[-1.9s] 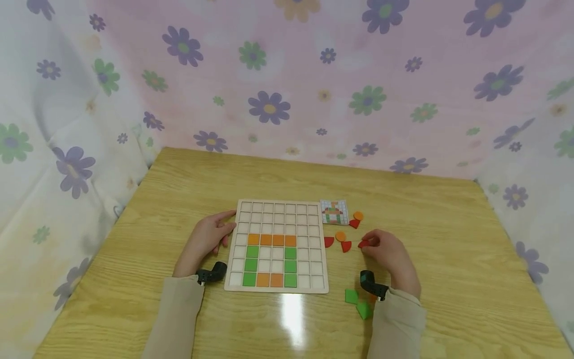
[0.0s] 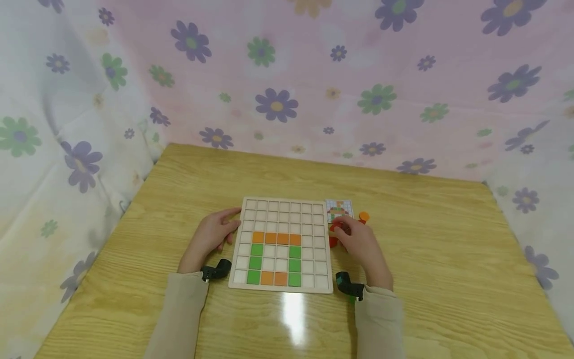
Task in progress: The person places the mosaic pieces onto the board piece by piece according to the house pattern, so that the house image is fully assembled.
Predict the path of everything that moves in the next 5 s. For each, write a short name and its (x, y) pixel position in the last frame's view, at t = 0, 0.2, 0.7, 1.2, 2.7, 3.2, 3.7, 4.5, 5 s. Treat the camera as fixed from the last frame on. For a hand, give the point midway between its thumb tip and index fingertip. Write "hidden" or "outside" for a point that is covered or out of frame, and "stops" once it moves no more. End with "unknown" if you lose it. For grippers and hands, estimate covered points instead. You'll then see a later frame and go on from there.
red quarter-circle piece: (334, 227) (322, 228) (293, 230) (273, 233) (247, 236) stops
right hand: (338, 226) (327, 227) (299, 231) (278, 231) (254, 237) (258, 233) (274, 231) (320, 227) (336, 232)

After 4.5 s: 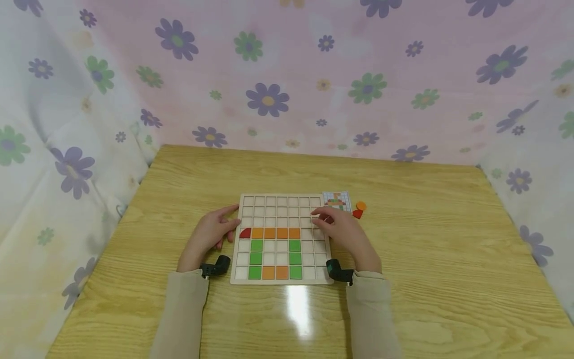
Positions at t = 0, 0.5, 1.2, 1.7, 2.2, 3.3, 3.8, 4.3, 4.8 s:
red quarter-circle piece: (332, 233) (332, 233) (332, 232) (335, 230) (335, 229) (333, 226) (326, 222) (318, 223) (311, 225)
right hand: (317, 219) (334, 223) (336, 234) (336, 231) (337, 231) (338, 228) (328, 224) (322, 223) (315, 226)

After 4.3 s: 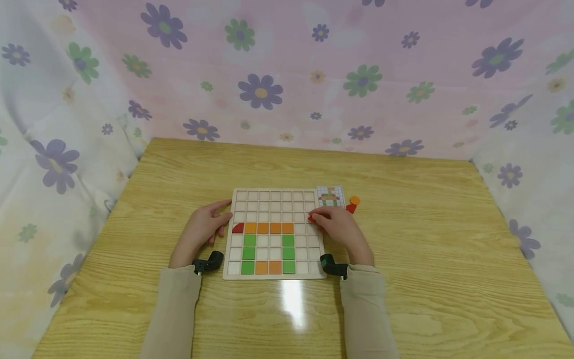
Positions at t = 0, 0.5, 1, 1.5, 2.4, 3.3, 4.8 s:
red quarter-circle piece: (312, 217) (304, 219) (299, 222) (298, 226) stops
right hand: (316, 217) (308, 220) (301, 222) (302, 226) (305, 228) (318, 212) (356, 211)

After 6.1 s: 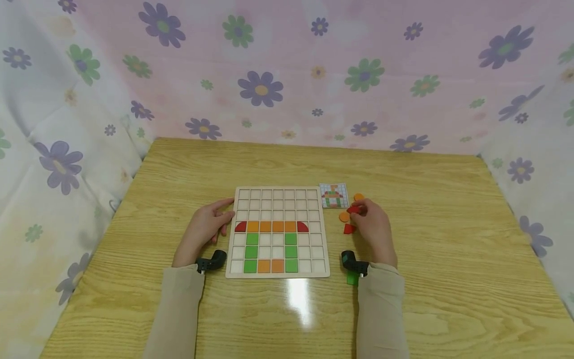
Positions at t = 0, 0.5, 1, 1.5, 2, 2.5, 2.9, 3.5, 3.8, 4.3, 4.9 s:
green square tile: hidden hidden hidden hidden (365, 291) (365, 291) (365, 293) (361, 279) (361, 273) (365, 261) (310, 230)
right hand: (359, 210) (358, 214) (359, 216) (359, 216) (358, 234) (369, 276) (368, 298) (363, 284) (366, 276) (364, 265) (311, 229)

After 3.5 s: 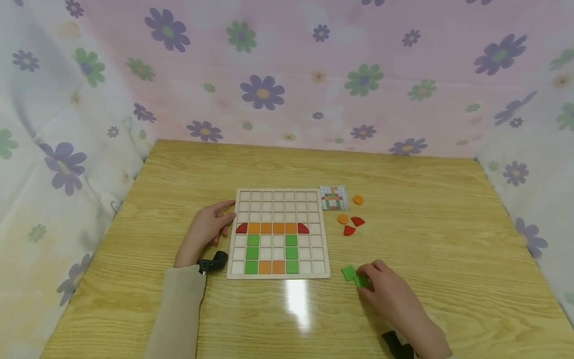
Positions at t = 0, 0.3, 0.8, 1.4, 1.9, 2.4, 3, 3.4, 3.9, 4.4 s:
green square tile: (361, 280) (361, 274) (365, 262) (310, 231) (275, 215) (268, 216) stops
right hand: (363, 284) (366, 277) (364, 265) (312, 230) (280, 216) (273, 217) (271, 217) (278, 224) (304, 245) (336, 260)

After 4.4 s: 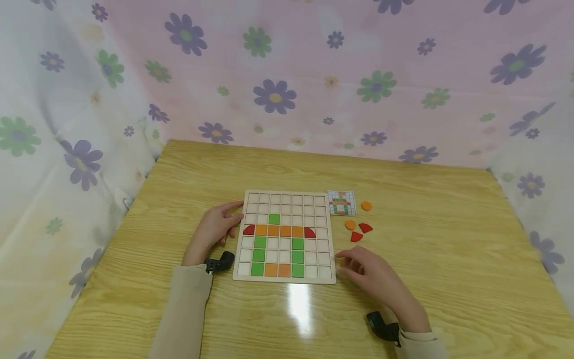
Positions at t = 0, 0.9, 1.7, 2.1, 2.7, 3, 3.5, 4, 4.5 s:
green square tile: hidden (359, 269) (355, 270) (349, 266) (331, 247) (321, 240) (308, 229) (299, 217) (294, 217)
right hand: (342, 266) (360, 273) (356, 275) (351, 268) (333, 250) (322, 241) (312, 228) (304, 218) (301, 216)

